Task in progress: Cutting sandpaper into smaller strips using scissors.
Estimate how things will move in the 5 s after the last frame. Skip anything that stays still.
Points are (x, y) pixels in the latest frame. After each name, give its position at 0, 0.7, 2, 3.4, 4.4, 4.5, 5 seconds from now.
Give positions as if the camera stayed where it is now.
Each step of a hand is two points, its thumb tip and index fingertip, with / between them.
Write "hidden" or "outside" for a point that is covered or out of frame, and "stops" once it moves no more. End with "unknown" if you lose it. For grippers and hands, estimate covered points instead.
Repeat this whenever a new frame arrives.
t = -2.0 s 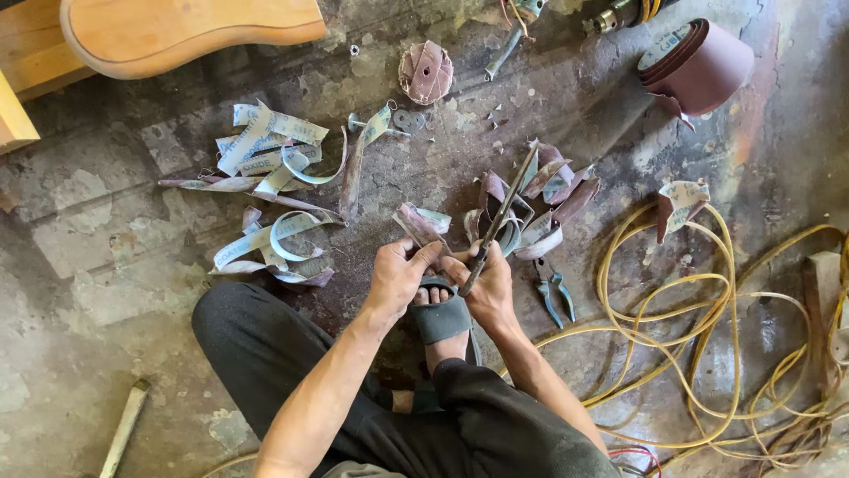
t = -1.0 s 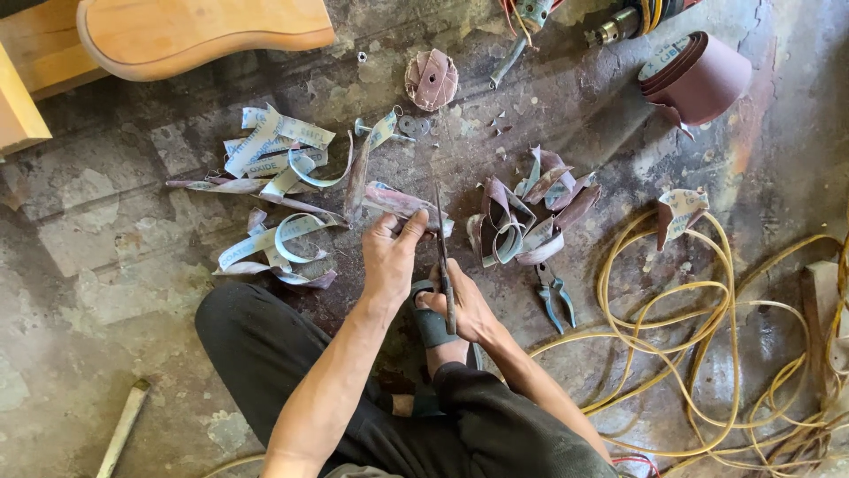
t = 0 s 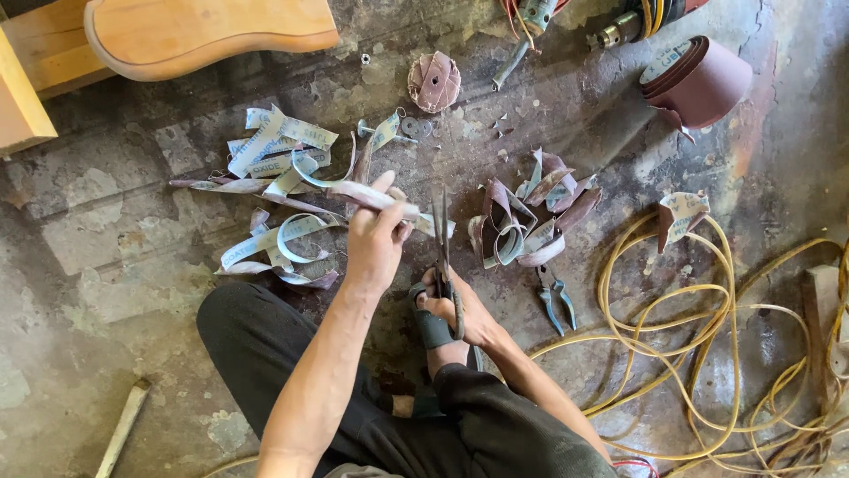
large metal scissors: (446, 266) (446, 273) (533, 234) (512, 221) (450, 262) (445, 265) (442, 266)
worn pinkish sandpaper strip: (378, 200) (400, 214) (439, 229) stops
twisted brownish sandpaper strip: (369, 151) (369, 151) (369, 151) (462, 237) (400, 205) stops
left hand: (400, 204)/(397, 178) (421, 231)/(415, 182) (384, 185)/(362, 171) (454, 256)/(454, 250) (416, 218)/(420, 223) (414, 216)/(418, 222) (422, 217)/(425, 222)
right hand: (424, 304)/(426, 283) (433, 306)/(441, 293) (481, 265)/(482, 260) (469, 250)/(470, 244) (433, 286)/(429, 274) (430, 295)/(429, 277) (428, 296)/(435, 279)

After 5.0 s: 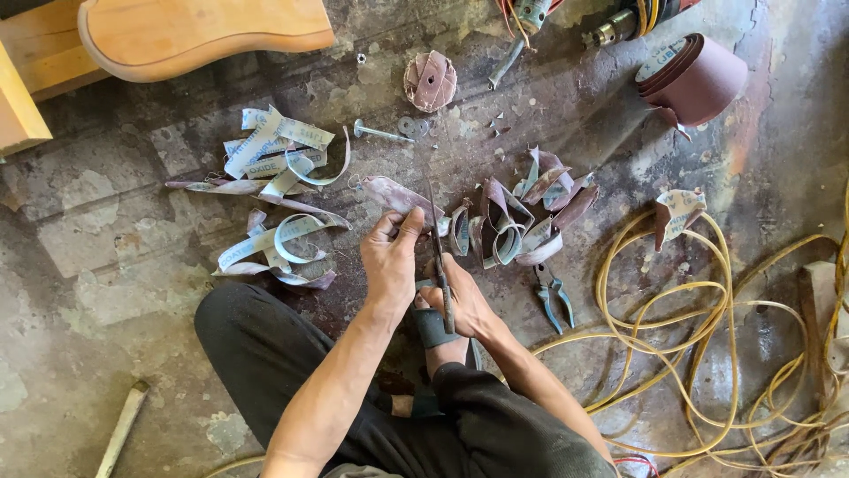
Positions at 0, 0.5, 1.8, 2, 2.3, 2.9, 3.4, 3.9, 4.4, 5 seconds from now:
large metal scissors: (440, 263) (437, 263) (442, 266) (443, 266) (442, 267) (446, 262) (448, 266) (474, 245) (520, 234) (500, 212)
twisted brownish sandpaper strip: (397, 199) (394, 197) (392, 212) (391, 212) (394, 213) (394, 215) (397, 209) (399, 217) (450, 220) (450, 220)
curved blue-backed sandpaper strip: (316, 179) (316, 179) (316, 179) (316, 179) (316, 179) (316, 179) (316, 179) (316, 179) (316, 179) (426, 242)
left hand: (420, 213)/(423, 218) (414, 214)/(417, 213) (427, 224)/(415, 183) (428, 224)/(416, 182) (430, 224)/(416, 181) (428, 222)/(427, 195) (428, 224)/(429, 207) (421, 222)/(424, 218) (373, 190)/(367, 179) (430, 278)/(425, 264)
right hand: (427, 293)/(434, 276) (429, 290)/(439, 282) (422, 304)/(434, 285) (424, 305)/(436, 285) (434, 299)/(444, 288) (432, 292)/(437, 283) (439, 294)/(448, 289) (446, 280)/(446, 274) (478, 264)/(474, 262) (447, 248)/(452, 252)

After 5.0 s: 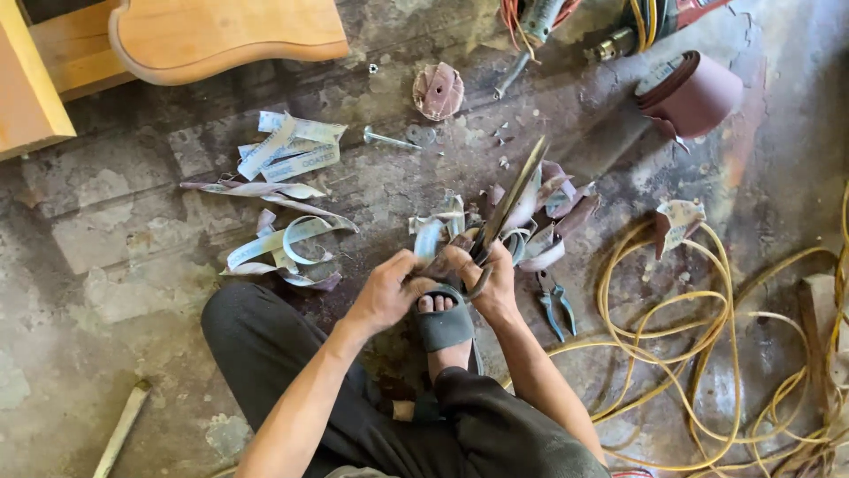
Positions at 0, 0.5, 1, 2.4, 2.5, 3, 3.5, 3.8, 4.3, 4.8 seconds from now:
large metal scissors: (501, 216) (478, 239) (489, 237) (483, 246) (465, 260) (439, 268) (434, 268) (432, 266) (441, 275) (438, 276)
curved blue-backed sandpaper strip: (430, 243) (442, 244) (444, 245) (402, 204) (392, 199) (394, 198) (390, 197) (389, 205) (362, 204) (392, 218)
left hand: (433, 280)/(428, 266) (442, 285)/(434, 279) (439, 283)/(428, 278) (424, 229)/(428, 227) (415, 221)/(419, 221) (422, 225)/(423, 224) (397, 214)/(399, 218) (390, 209)/(399, 211) (363, 215)/(366, 176) (401, 230)/(404, 188)
right hand: (450, 251)/(454, 255) (447, 245)/(482, 204) (454, 247)/(473, 249) (463, 251)/(460, 266) (445, 271)/(441, 280) (423, 292)/(432, 286) (425, 290)/(437, 294) (422, 296)/(432, 290) (424, 305)/(425, 287) (423, 306)/(426, 291)

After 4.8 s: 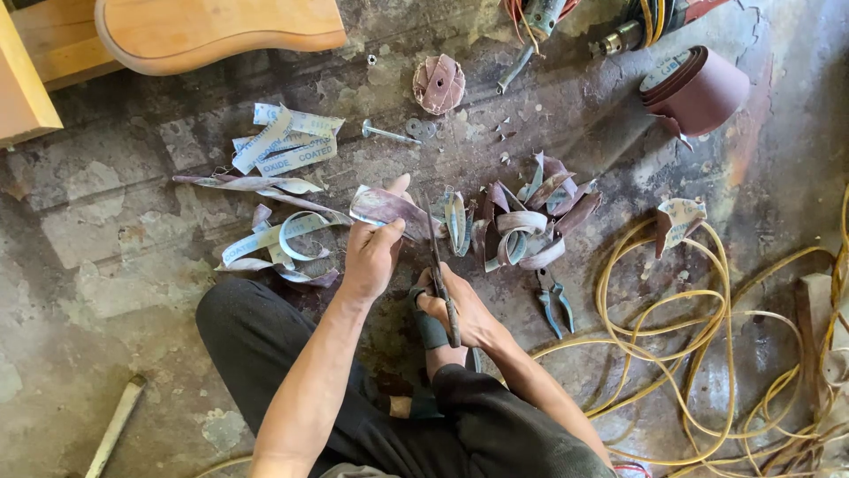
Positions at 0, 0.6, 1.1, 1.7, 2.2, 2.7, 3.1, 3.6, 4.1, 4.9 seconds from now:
large metal scissors: (439, 272) (441, 271) (479, 258) (631, 246) (588, 231) (576, 230) (562, 224) (524, 226) (507, 231) (453, 260)
curved blue-backed sandpaper strip: (393, 212) (392, 214) (410, 211) (454, 187) stops
curled pale sandpaper strip: (521, 222) (521, 222) (521, 222) (546, 219) (514, 241) (500, 245) (492, 236) (454, 218) (450, 221) (421, 199)
left hand: (402, 225)/(405, 182) (402, 226)/(406, 184) (417, 215)/(415, 208) (526, 232)/(538, 205) (486, 269)/(497, 250) (492, 267)/(490, 253) (484, 268)/(482, 249) (450, 227)/(449, 216) (455, 241)/(457, 236) (437, 214)/(438, 214)
right hand: (424, 302)/(427, 287) (430, 297)/(436, 296) (448, 293)/(448, 284) (577, 252)/(562, 260) (538, 240)/(538, 234) (512, 249)/(524, 246) (492, 253)/(514, 248) (465, 246)/(495, 239) (469, 251)/(483, 255) (436, 286)/(448, 277)

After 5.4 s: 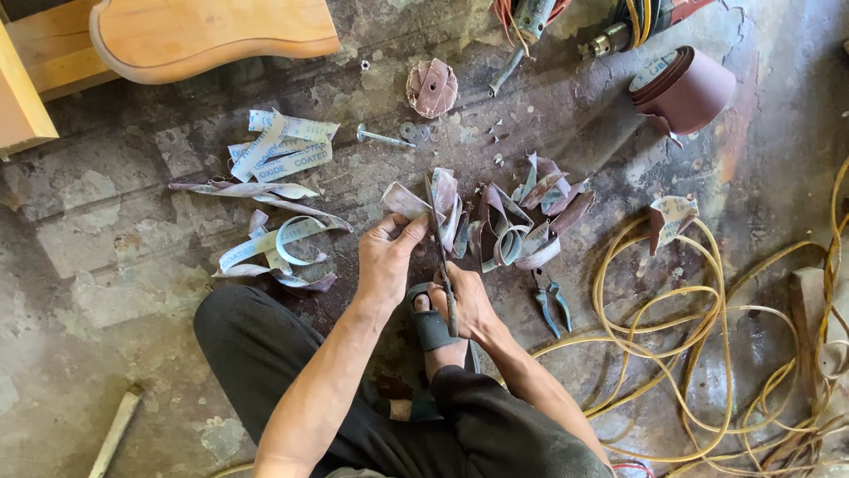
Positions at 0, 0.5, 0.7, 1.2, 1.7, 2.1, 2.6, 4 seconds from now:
large metal scissors: (442, 263) (442, 269) (440, 269) (441, 270) (442, 271) (444, 271) (547, 265) (487, 218)
curled pale sandpaper strip: (407, 202) (383, 206) (394, 211) (403, 218) (404, 219) (402, 217) hidden hidden
printed blue-backed sandpaper strip: (304, 127) (304, 127) (304, 127) (304, 127) (304, 127) (304, 127) (304, 127) (436, 241)
left hand: (423, 220)/(426, 219) (393, 206)/(386, 178) (404, 223)/(402, 179) (410, 235)/(411, 185) (410, 235)/(411, 186) (413, 232)/(418, 190) (424, 223)/(411, 203) (436, 244)/(436, 231)
right hand: (433, 287)/(443, 286) (425, 298)/(424, 291) (423, 299)/(424, 295) (423, 300)/(435, 291) (431, 297)/(442, 292) (428, 295)/(435, 292) (495, 276)/(494, 268) (459, 258)/(456, 258)

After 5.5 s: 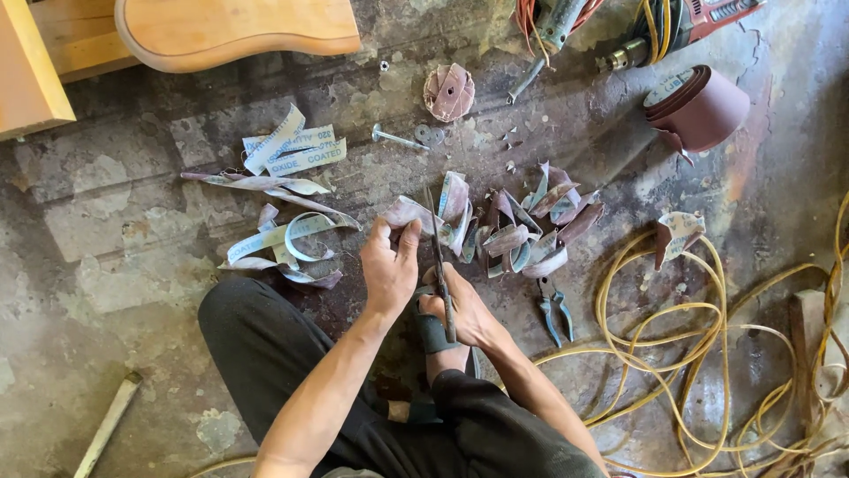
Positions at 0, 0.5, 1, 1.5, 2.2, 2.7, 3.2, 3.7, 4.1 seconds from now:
large metal scissors: (440, 268) (442, 267) (440, 274) (437, 281) (402, 275) (437, 254) (427, 246) (440, 207) (421, 248)
printed blue-backed sandpaper strip: (410, 215) (407, 211) (370, 209) (395, 226) (353, 222) (364, 199) hidden hidden hidden
sandpaper strip printed COATED: (308, 159) (308, 159) (308, 159) (308, 159) (308, 159) (308, 159) (257, 171) (310, 224) (350, 254)
left hand: (418, 223)/(412, 214) (416, 220)/(416, 213) (373, 209)/(369, 186) (409, 241)/(399, 190) (365, 240)/(351, 196) (362, 208)/(367, 207) (317, 176)/(295, 158) (354, 241)/(354, 230) (368, 243)/(364, 220)
right hand: (425, 304)/(432, 283) (427, 301)/(438, 296) (426, 311)/(423, 290) (422, 315)/(423, 294) (400, 306)/(407, 298) (399, 283)/(396, 283) (395, 276)/(397, 279) (393, 240)/(398, 221) (388, 280)/(399, 265)

